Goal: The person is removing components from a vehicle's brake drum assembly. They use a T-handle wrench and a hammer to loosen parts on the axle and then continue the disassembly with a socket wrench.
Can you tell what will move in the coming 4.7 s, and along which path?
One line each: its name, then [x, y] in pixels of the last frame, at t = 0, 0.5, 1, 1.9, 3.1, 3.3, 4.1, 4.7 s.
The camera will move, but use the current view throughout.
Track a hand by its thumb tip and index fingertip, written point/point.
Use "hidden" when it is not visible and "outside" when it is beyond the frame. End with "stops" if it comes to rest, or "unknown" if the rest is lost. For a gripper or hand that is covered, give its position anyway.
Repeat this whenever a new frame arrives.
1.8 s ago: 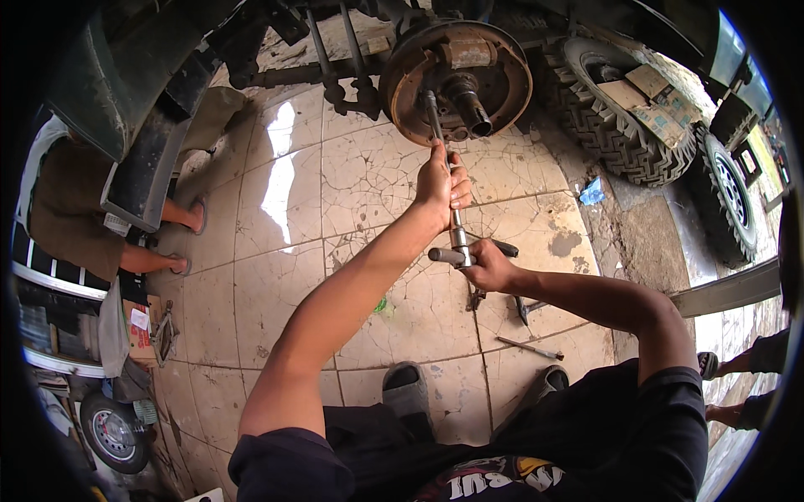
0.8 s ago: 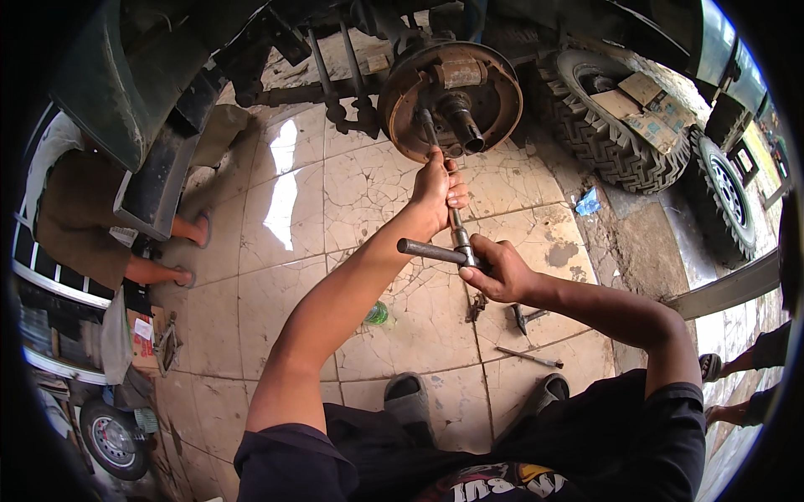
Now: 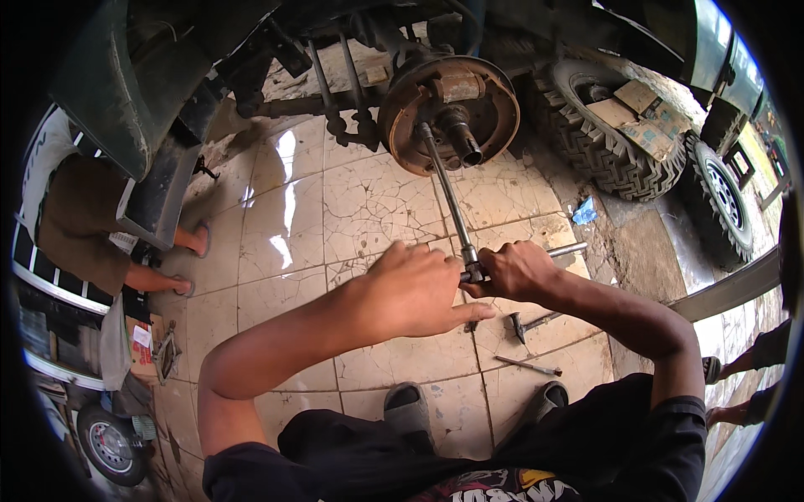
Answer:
steel T-handle bar: [509, 262] [543, 229] [504, 180] [438, 280] [450, 267] [451, 274] [526, 293] [482, 284]
left hand: [480, 304]/[438, 281] [459, 227]/[466, 261] [445, 218]/[459, 242] [450, 160]/[457, 167] [435, 148]/[448, 160] [435, 146]/[446, 162] [439, 142]/[451, 157] [433, 144]/[444, 160]
right hand: [469, 285]/[493, 265] [467, 287]/[490, 267] [474, 286]/[503, 225] [488, 273]/[467, 250] [433, 258]/[461, 212] [416, 279]/[453, 220] [500, 281]/[507, 288] [465, 287]/[480, 290]

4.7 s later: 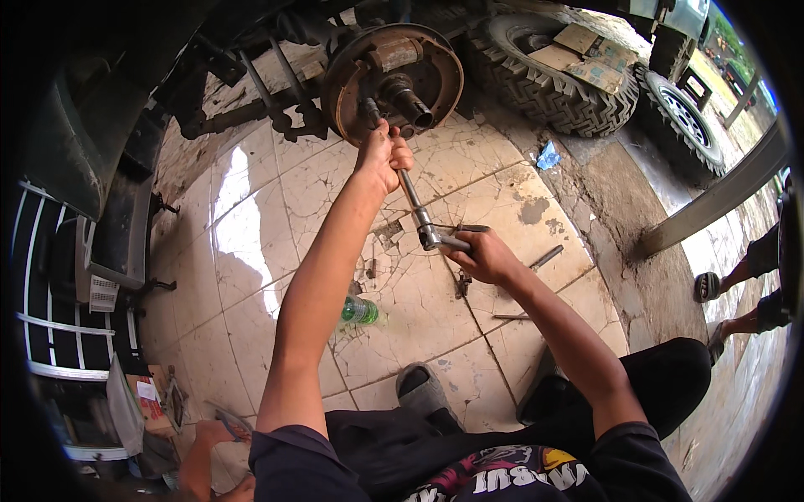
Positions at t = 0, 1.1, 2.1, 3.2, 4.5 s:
long steel socket wrench shaft: [401, 173] [408, 177] [435, 195] [410, 176] [408, 175]
steel T-handle bar: [462, 246] [428, 244] [542, 216] [519, 267] hidden
left hand: [382, 119]/[396, 131] [385, 122]/[399, 137] [407, 142]/[423, 154] [388, 126]/[399, 133] [378, 123]/[386, 127]
right hand: [446, 252]/[461, 252] [434, 254]/[447, 251] [471, 277]/[509, 251] [483, 262]/[490, 269] [427, 176]/[408, 216]

